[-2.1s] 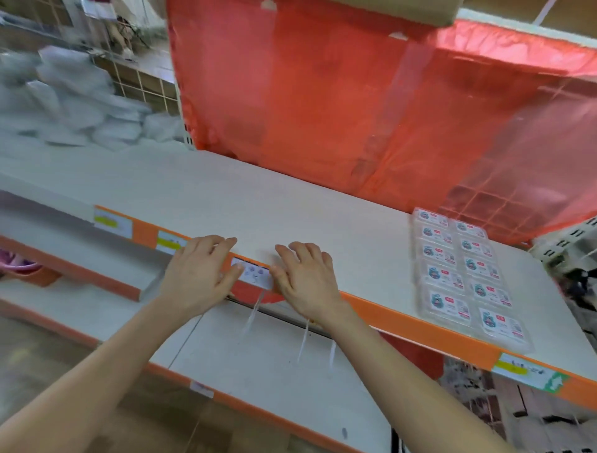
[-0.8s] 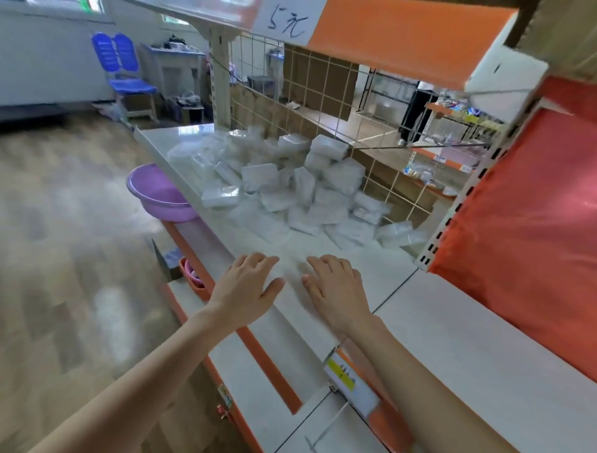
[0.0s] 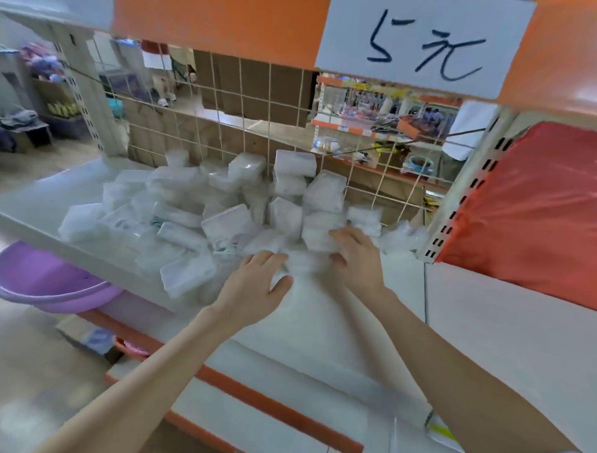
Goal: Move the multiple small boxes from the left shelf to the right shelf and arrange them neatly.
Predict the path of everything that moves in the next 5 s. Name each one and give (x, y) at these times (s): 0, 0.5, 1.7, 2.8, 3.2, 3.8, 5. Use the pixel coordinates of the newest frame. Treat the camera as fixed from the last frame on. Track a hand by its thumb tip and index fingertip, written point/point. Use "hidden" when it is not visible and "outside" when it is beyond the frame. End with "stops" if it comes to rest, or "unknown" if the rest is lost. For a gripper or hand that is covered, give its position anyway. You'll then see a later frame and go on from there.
small clear plastic box with label: (343, 245) (338, 258) (379, 310) hidden hidden hidden (391, 307)
small clear plastic box with label: hidden hidden (305, 257) (332, 260) (347, 293) (354, 286) (346, 304)
left hand: (288, 271)/(286, 248) (327, 266)/(318, 228) (314, 268)/(304, 248) (332, 274)/(326, 253) (337, 309)/(334, 242) (335, 293)/(329, 246) (324, 306)/(341, 278)
right hand: (339, 255)/(331, 234) (345, 257)/(340, 264) (403, 310)/(401, 293) (344, 278)/(350, 256) (376, 281)/(361, 275) (373, 295)/(372, 282) (407, 325)/(393, 297)

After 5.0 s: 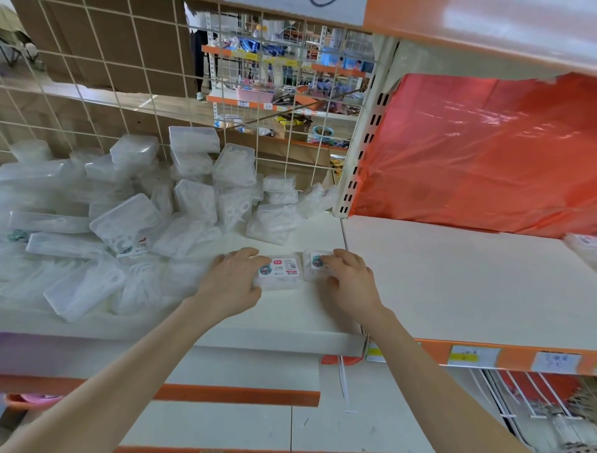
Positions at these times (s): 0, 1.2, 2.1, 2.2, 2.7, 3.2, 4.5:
small clear plastic box with label: (278, 271) (262, 271) hidden hidden hidden (291, 271) (466, 300)
small clear plastic box with label: (187, 276) (209, 246) (246, 250) (242, 255) (266, 289) (325, 286) (530, 318)
left hand: (258, 280)/(270, 249) (190, 234)/(212, 232) (240, 267)/(232, 235) (245, 266)/(241, 236) (267, 279)/(282, 265) (299, 275)/(302, 255) (481, 315)/(471, 276)
right hand: (336, 276)/(321, 254) (240, 268)/(235, 251) (233, 279)/(266, 240) (226, 292)/(256, 248) (277, 308)/(270, 260) (326, 313)/(328, 278) (521, 334)/(526, 308)

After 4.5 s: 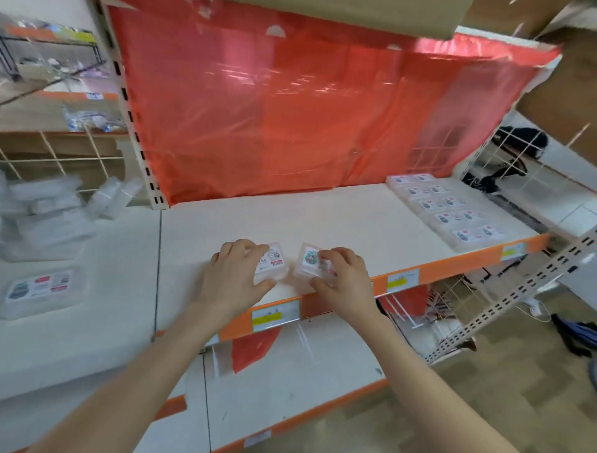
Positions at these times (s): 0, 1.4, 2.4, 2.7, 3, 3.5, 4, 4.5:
small clear plastic box with label: (268, 262) (363, 205) (353, 199) (354, 191) (351, 187) stops
small clear plastic box with label: (317, 263) (399, 199) (386, 186) (382, 180) stops
left hand: (275, 274)/(267, 238) (368, 211)/(363, 190) (375, 225)/(360, 202) (373, 211)/(361, 190) (369, 206)/(358, 185) (369, 204)/(357, 183) (368, 200)/(357, 182) (351, 215)/(335, 199)
right hand: (314, 279)/(320, 254) (402, 207)/(397, 188) (392, 204)/(383, 191) (383, 202)/(378, 184) (383, 202)/(378, 186) (381, 199)/(376, 186) (380, 198)/(376, 185) (359, 214)/(349, 201)

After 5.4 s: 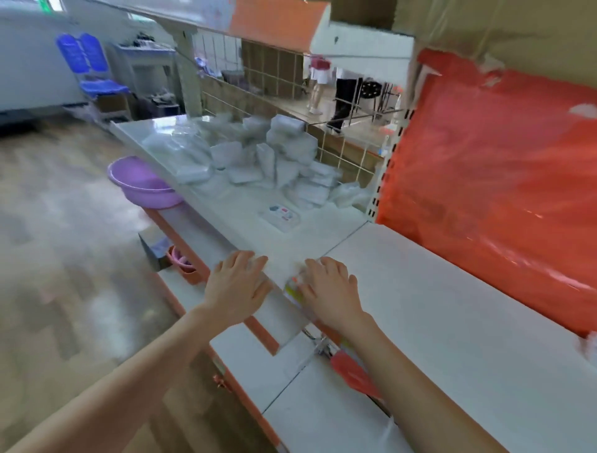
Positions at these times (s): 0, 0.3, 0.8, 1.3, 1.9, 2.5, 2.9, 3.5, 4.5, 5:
small clear plastic box with label: (280, 217) (280, 217) (275, 209) (267, 205) (258, 195) hidden hidden (253, 198) (300, 237) (400, 366)
small clear plastic box with label: (312, 193) (312, 193) (312, 193) (312, 193) (308, 192) (296, 191) (284, 189) (279, 211) (342, 276) (472, 452)
left hand: (272, 277)/(267, 250) (233, 262)/(231, 240) (253, 224)/(251, 205) (263, 208)/(271, 192) (260, 192)/(271, 181) (282, 200)/(292, 174) (270, 197)/(280, 174) (256, 205)/(271, 188) (293, 245)/(311, 224) (382, 371)/(408, 339)
right hand: (301, 280)/(307, 261) (266, 258)/(275, 244) (283, 223)/(286, 208) (281, 206)/(282, 197) (301, 197)/(315, 194) (311, 190)/(300, 188) (294, 187)/(296, 185) (269, 220)/(285, 202) (330, 288)/(351, 270) outside

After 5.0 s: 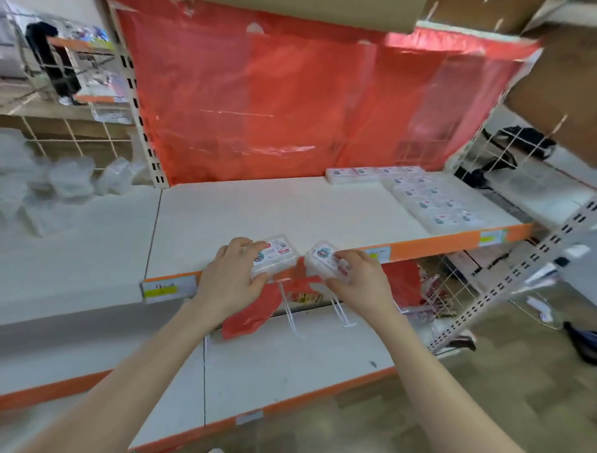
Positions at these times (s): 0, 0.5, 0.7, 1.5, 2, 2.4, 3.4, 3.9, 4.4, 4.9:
small clear plastic box with label: (272, 256) (339, 223) (341, 211) (336, 198) (336, 197) (338, 195) (347, 188) stops
small clear plastic box with label: (328, 261) (388, 234) (386, 217) (371, 195) (375, 190) (374, 184) stops
left hand: (266, 270)/(263, 239) (332, 235)/(334, 211) (336, 219)/(337, 199) (333, 202)/(333, 183) (346, 222)/(343, 202) (350, 215)/(343, 201) (360, 201)/(356, 181) (362, 200)/(356, 180) (328, 200)/(314, 185) (246, 246)/(217, 241)
right hand: (329, 280)/(334, 254) (392, 250)/(392, 232) (391, 228)/(390, 211) (384, 202)/(371, 186) (377, 215)/(372, 198) (370, 201)/(367, 183) (372, 199)/(370, 182) (374, 200)/(371, 184) (349, 207)/(341, 193) (273, 236)/(261, 223)

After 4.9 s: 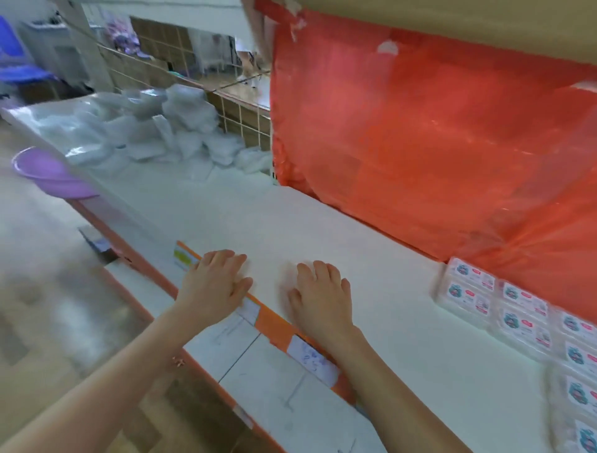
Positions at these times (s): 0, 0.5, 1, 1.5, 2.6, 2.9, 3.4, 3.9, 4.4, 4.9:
small clear plastic box with label: (87, 154) (87, 154) (87, 154) (87, 154) (91, 142) (83, 140) (106, 162) (81, 146) (81, 159) (112, 167)
small clear plastic box with label: hidden hidden (106, 161) (106, 161) (105, 161) (105, 159) (112, 144) (102, 149) (84, 157) (135, 182)
left hand: (251, 273)/(245, 251) (83, 245)/(85, 224) (69, 207)/(70, 194) (92, 163)/(91, 148) (81, 142)/(92, 138) (74, 139)/(87, 137) (99, 166)/(112, 154) (87, 158)/(95, 122) (85, 171)/(104, 143) (104, 173)/(118, 157)
right hand: (292, 285)/(299, 264) (126, 239)/(143, 226) (97, 196)/(112, 189) (109, 169)/(120, 166) (93, 169)/(124, 158) (100, 165)/(123, 157) (130, 142)/(121, 144) (123, 143)/(107, 148) (80, 176)/(98, 151) (136, 191)/(158, 182)

